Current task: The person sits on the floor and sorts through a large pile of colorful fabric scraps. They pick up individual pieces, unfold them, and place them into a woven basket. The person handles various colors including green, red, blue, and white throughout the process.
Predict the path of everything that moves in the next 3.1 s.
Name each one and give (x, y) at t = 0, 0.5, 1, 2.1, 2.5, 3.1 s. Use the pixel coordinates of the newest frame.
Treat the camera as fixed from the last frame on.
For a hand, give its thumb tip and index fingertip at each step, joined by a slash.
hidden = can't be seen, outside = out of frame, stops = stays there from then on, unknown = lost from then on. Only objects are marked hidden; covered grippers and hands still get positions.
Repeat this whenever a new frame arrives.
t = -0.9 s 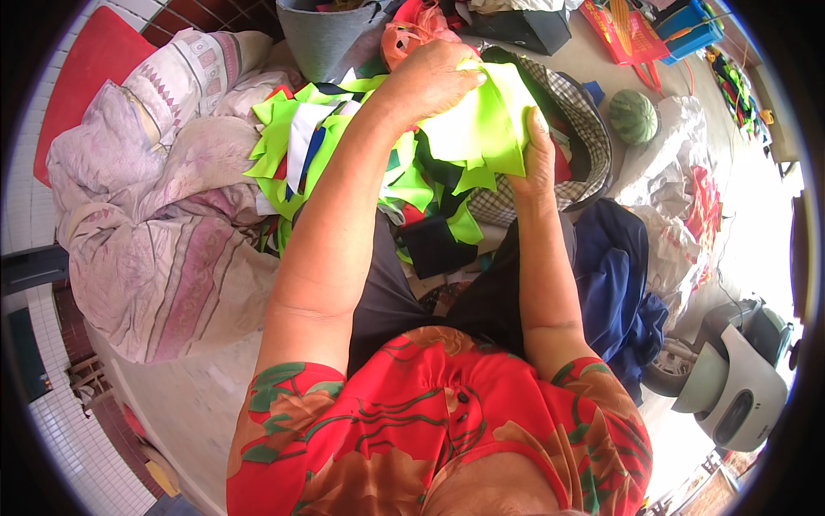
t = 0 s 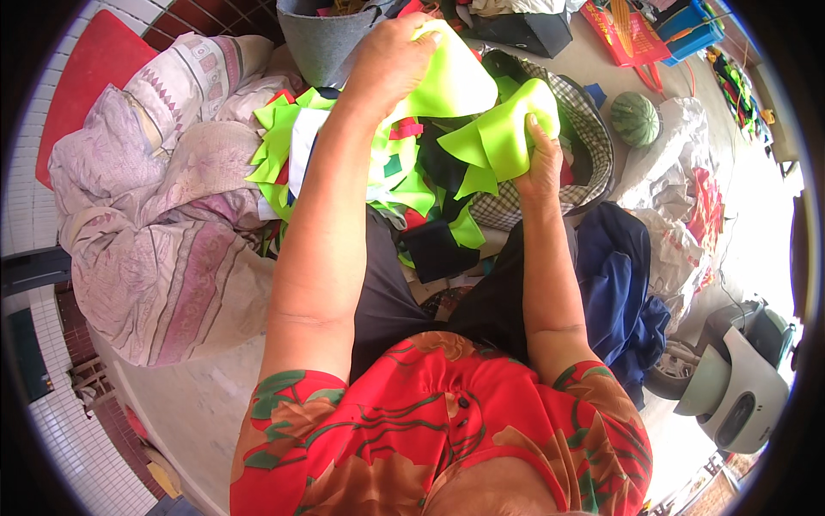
neon green fabric scraps bunch: (505, 135) (526, 102) (515, 111) (511, 140) (527, 194) (522, 230)
neon green fabric piece: (449, 77) (356, 153) stops
pointed neon green fabric piece: hidden hidden hidden (460, 67) (508, 101) (591, 169)
left hand: (436, 38)/(435, 27) (512, 140)/(522, 121) (524, 204)/(519, 194) (450, 65)/(438, 50) (496, 99)/(488, 82) (570, 190)/(583, 180)
right hand: (530, 117)/(528, 102) (547, 118)/(526, 99) (528, 124)/(531, 105) (536, 121)/(544, 106) (542, 180)/(549, 151) (553, 226)/(571, 212)

